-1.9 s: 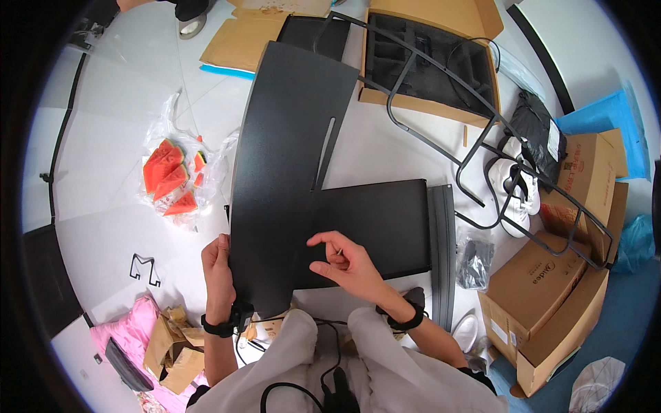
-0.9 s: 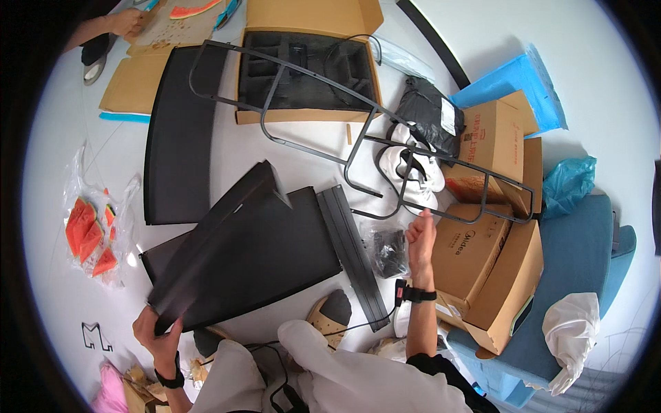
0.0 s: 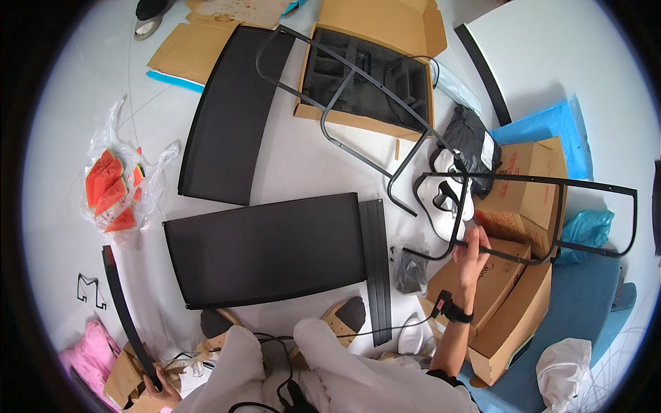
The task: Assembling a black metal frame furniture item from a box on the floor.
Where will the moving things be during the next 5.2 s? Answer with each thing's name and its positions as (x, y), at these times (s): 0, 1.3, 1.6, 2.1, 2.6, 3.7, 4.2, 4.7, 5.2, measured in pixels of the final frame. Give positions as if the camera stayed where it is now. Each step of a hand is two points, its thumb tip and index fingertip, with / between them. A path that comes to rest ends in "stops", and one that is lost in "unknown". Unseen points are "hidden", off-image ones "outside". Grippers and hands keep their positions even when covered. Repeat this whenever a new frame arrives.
black metal panel with a slot: (124, 315) (154, 298) stops
black metal tube side frame: (522, 217) (495, 228) (489, 245) (493, 243) (499, 249) (485, 285) (467, 279) (465, 276) (261, 210)
wide black metal shelf panel: (266, 251) (266, 251) (266, 251) (266, 251) (266, 251) (266, 251) (256, 251) (261, 251) (237, 261)
left hand: (156, 369)/(149, 370) (204, 310)/(199, 309) (299, 258)/(299, 234) (342, 201)/(345, 194) (343, 205)/(337, 198) (366, 205)/(364, 200) (354, 210)/(347, 205) (350, 202)/(339, 199) (311, 198)/(304, 196)
right hand: (477, 227)/(468, 242) (405, 255)/(399, 269) (397, 258)/(392, 272) (393, 257)/(390, 266) (377, 262)/(378, 262) (386, 262)/(385, 258) (368, 263)/(367, 261) (360, 261)/(360, 260) (319, 281)/(323, 265)

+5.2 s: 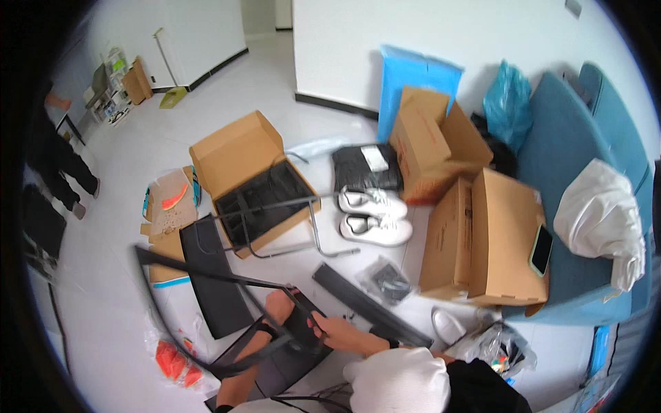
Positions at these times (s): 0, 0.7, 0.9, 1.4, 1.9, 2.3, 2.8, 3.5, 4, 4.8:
black metal tube side frame: (243, 310) (283, 382) (277, 380) (279, 387) (286, 388) (291, 384) (280, 381) (256, 376) (270, 374) (275, 373)
wide black metal shelf panel: (277, 356) (295, 361) (294, 360) (295, 368) (302, 369) (301, 369) (293, 372) (285, 370) (289, 358) (290, 365)
left hand: (294, 291)/(291, 293) (281, 309)/(284, 309) (275, 305)/(278, 305) (279, 310)/(283, 311) (286, 314)/(289, 305) (296, 317)/(292, 306) (277, 313)/(281, 301) (258, 311)/(248, 302) (266, 310)/(261, 303) (262, 311)/(262, 307)
right hand: (321, 334)/(315, 323) outside/(319, 406) (343, 408)/(324, 401) (352, 296)/(334, 292) (321, 290)/(311, 285) (313, 318)/(313, 314) (294, 324)/(299, 320) (272, 317)/(283, 315) (295, 291)/(281, 273) (284, 317)/(287, 315)

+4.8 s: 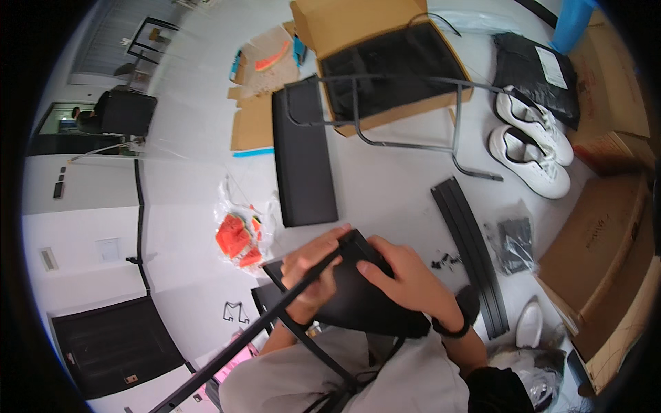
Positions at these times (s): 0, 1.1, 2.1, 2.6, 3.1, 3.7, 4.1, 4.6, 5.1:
black metal tube side frame: (312, 346) (289, 335) (289, 347) (302, 352) (308, 357) (313, 356) (321, 355) (319, 349) (314, 350)
wide black metal shelf panel: (351, 296) (339, 287) (338, 301) (344, 305) stops
small metal screw: hidden hidden hidden (388, 244) (359, 253) (355, 256) (357, 253) (355, 252) hidden
left hand: (331, 246)/(331, 244) (308, 238)/(299, 235) (315, 241)/(315, 240) (334, 248)/(331, 249) (337, 249)/(336, 249) (343, 250)/(340, 249) (343, 247)/(341, 247) (339, 249)/(340, 249) (338, 252)/(331, 246)
right hand: (360, 264)/(367, 255) (338, 252)/(344, 250) (349, 257)/(347, 261) (378, 246)/(381, 236) (369, 255)/(363, 244) (368, 254)/(361, 249) (367, 252)/(364, 248) (366, 258)/(362, 249) (351, 276)/(360, 265)

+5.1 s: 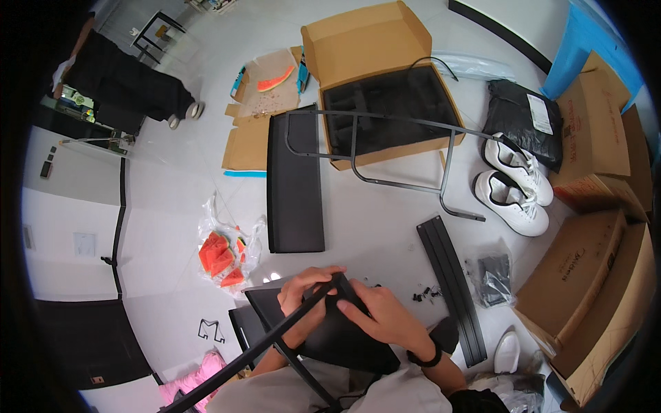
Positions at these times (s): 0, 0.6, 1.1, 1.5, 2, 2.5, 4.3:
black metal tube side frame: (302, 372) (301, 378) (294, 377) (298, 379) (297, 383) (292, 386) (306, 382)
left hand: (328, 281)/(324, 275) (296, 339)/(294, 338) (265, 335)/(288, 338) (268, 335)/(291, 338) (272, 335)/(292, 342) (275, 337)/(294, 346) (293, 364)/(297, 299)

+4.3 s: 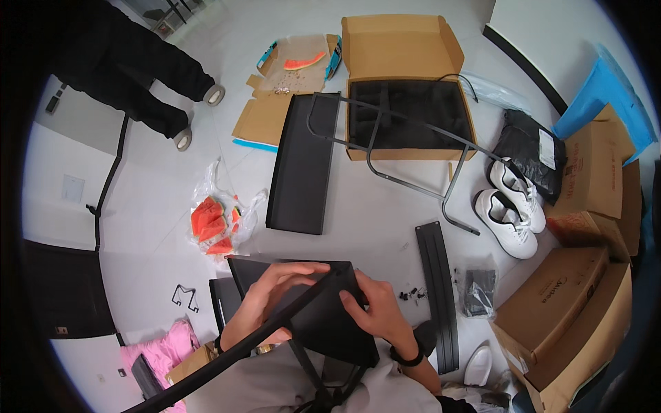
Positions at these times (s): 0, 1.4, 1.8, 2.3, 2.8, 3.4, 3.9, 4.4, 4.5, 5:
black metal tube side frame: (304, 359) (276, 368) (291, 361) (297, 361) (298, 359) (298, 360) (298, 358) stops
wide black metal shelf panel: (313, 310) (292, 303) (301, 300) stops
left hand: (295, 338)/(304, 272) (256, 350)/(273, 301) (277, 348)/(297, 286) (295, 358)/(310, 276) (292, 353)/(305, 279) (290, 354)/(302, 288) (293, 350)/(304, 285) (295, 344)/(307, 283) (296, 343)/(307, 282) (295, 341)/(306, 288)
right hand: (340, 293)/(346, 279) (317, 283)/(328, 265) (324, 281)/(337, 259) (327, 278)/(338, 264) (328, 276)/(338, 263) (329, 275)/(340, 268) (330, 274)/(341, 265) stops

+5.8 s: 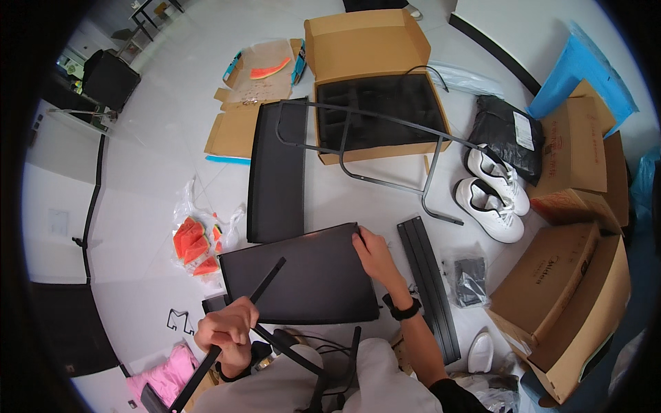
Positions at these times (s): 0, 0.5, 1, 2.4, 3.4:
black metal tube side frame: (287, 351) (286, 347) (282, 336) (304, 205) (401, 229)
left hand: (213, 348)/(235, 337) (216, 333)/(240, 329) (209, 308)/(232, 317) (255, 260)/(259, 274) (336, 275)/(334, 278)
right hand: (353, 234)/(356, 239) (355, 219)/(364, 228) (426, 253)/(439, 250) (447, 271)/(454, 272) (419, 289)/(415, 306)

